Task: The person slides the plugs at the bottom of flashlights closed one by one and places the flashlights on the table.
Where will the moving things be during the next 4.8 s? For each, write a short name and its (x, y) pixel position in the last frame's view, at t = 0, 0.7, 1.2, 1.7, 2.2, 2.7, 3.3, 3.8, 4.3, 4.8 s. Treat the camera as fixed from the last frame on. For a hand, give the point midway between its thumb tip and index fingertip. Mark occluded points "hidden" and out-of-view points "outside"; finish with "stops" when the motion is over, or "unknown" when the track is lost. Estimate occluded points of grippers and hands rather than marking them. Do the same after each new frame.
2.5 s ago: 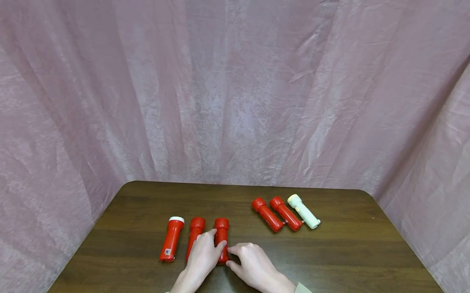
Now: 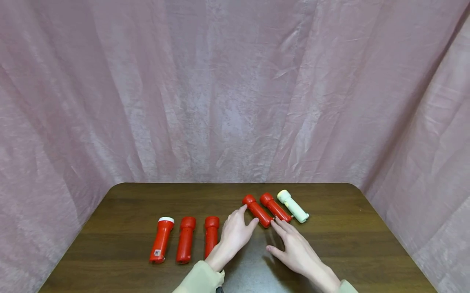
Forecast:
left hand: (250, 212) (252, 206) (253, 203) (250, 203) (251, 209) stops
right hand: (267, 233) (264, 226) (265, 227) (263, 229) (260, 230) (259, 228) (257, 224) (258, 221) (260, 225) (259, 229)

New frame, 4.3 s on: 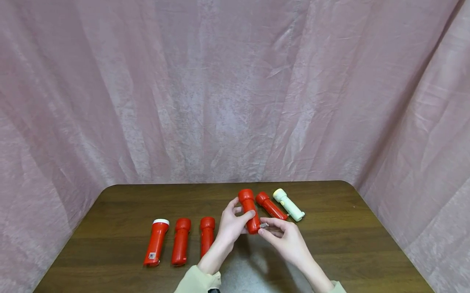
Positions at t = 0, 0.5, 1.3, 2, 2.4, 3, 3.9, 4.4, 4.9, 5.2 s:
red flashlight: (250, 211) (249, 213) (242, 213) (241, 215) (241, 215) stops
left hand: (244, 204) (244, 207) (239, 210) (239, 212) stops
right hand: (256, 225) (255, 229) (248, 231) (247, 232) (247, 233) (246, 236) stops

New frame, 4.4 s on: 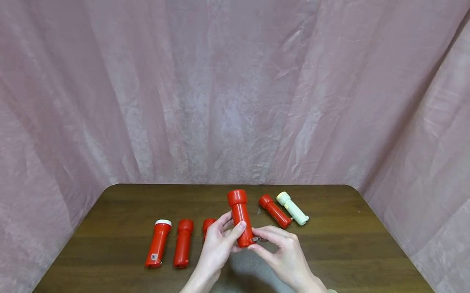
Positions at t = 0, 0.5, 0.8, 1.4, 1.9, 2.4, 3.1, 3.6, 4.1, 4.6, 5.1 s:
red flashlight: (241, 218) (242, 219) (243, 220) (240, 221) (241, 221) (241, 221) (241, 221) (241, 222) (242, 223) (242, 223) (245, 227)
left hand: (239, 215) (241, 215) (241, 217) (238, 218) (239, 217) (239, 217) (239, 218) (240, 218) (240, 219) (241, 220) (243, 223)

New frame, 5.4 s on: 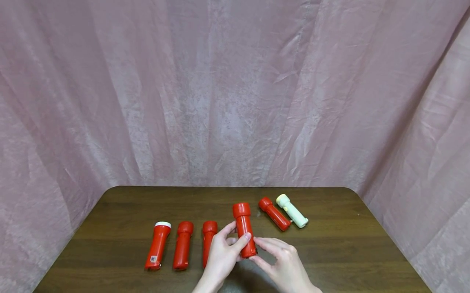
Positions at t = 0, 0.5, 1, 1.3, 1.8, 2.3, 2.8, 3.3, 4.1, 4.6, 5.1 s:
red flashlight: (245, 230) (244, 232) (244, 238) (243, 241) (242, 243) (241, 245) (240, 246) (238, 245) stops
left hand: (243, 226) (241, 229) (241, 235) (243, 238) (242, 242) (240, 241) (238, 242) stops
right hand: (248, 247) (248, 249) (247, 253) (246, 256) (245, 259) (244, 261) stops

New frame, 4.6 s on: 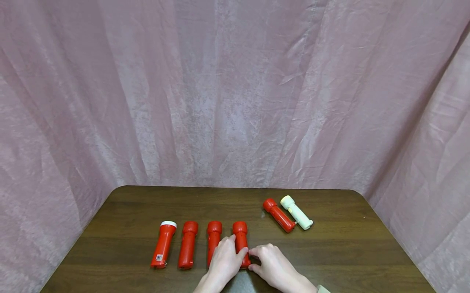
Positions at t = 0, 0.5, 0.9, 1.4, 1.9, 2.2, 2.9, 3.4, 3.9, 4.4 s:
left hand: (240, 241) (239, 240) (239, 239) (239, 236) (243, 232) (244, 231) (252, 229) (260, 227) (265, 226) (271, 228)
right hand: (246, 263) (246, 263) (247, 260) (247, 256) (253, 250) (260, 241) (272, 223) (275, 216) stops

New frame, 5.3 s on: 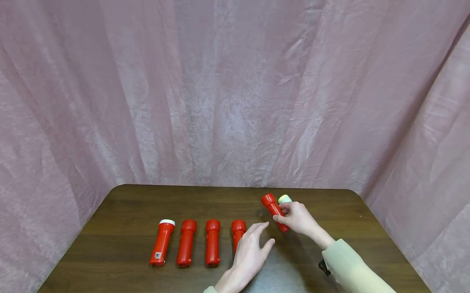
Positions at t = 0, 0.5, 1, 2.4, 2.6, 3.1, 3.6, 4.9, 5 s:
red flashlight: (275, 212) (281, 209) (286, 208) (277, 221) (276, 224) (274, 222) stops
left hand: (269, 229) (277, 226) (283, 228) (275, 244) (274, 245) (273, 244) stops
right hand: (272, 213) (278, 208) (284, 206) (275, 223) (274, 224) stops

